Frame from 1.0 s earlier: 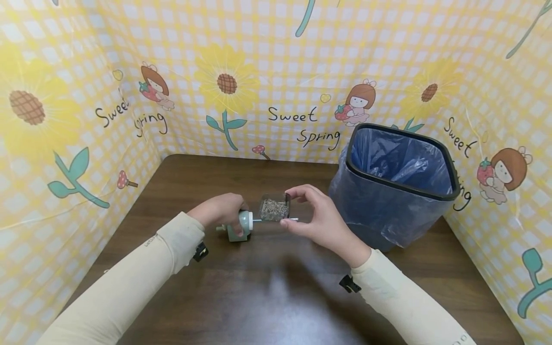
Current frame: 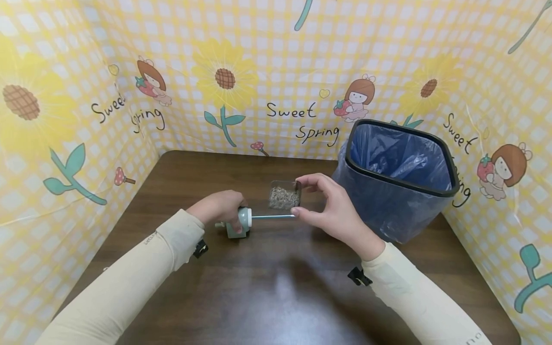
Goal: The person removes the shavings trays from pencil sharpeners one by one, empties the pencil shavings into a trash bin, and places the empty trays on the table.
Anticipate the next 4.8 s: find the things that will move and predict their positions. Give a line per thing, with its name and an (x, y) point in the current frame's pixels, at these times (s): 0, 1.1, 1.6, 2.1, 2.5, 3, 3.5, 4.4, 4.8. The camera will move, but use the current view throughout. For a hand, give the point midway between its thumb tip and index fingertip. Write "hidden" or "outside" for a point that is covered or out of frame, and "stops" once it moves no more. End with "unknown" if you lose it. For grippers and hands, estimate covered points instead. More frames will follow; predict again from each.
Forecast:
clear gray plastic shavings tray: (285, 196) (294, 183) (297, 177) (301, 173) (304, 166) (309, 161) (317, 157) (329, 151) (333, 149)
right hand: (286, 196) (296, 184) (299, 179) (304, 174) (307, 168) (310, 163) (318, 161) (330, 153) (335, 150)

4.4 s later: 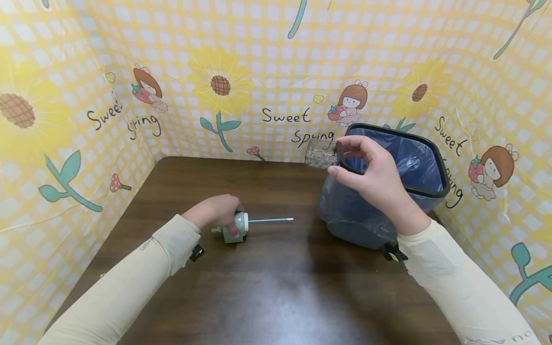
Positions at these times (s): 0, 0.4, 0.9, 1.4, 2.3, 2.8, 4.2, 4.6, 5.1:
clear gray plastic shavings tray: (323, 154) (326, 152) (331, 152) (340, 148) (358, 140) (368, 138) (384, 138) (386, 137) (389, 139)
right hand: (324, 156) (328, 153) (334, 153) (343, 149) (361, 142) (368, 139) (383, 139) stops

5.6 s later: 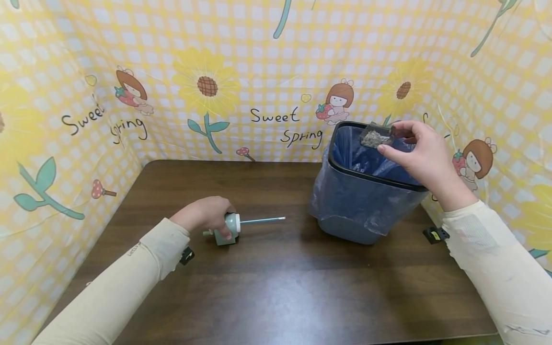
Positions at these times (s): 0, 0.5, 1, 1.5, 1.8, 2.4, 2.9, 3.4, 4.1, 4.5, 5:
clear gray plastic shavings tray: (377, 136) (378, 136) (380, 138) (379, 136) (380, 134) (382, 139) (383, 142) (386, 142) stops

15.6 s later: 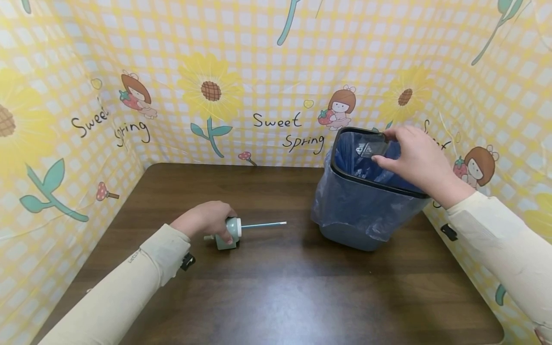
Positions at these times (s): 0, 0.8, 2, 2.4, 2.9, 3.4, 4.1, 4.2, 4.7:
clear gray plastic shavings tray: (374, 147) (368, 143) (352, 143) (347, 143) (337, 142) (326, 144) (315, 144) (313, 145) (303, 148)
right hand: (367, 148) (365, 145) (352, 145) (346, 143) (337, 142) (327, 144) (316, 144) (314, 145) (304, 149)

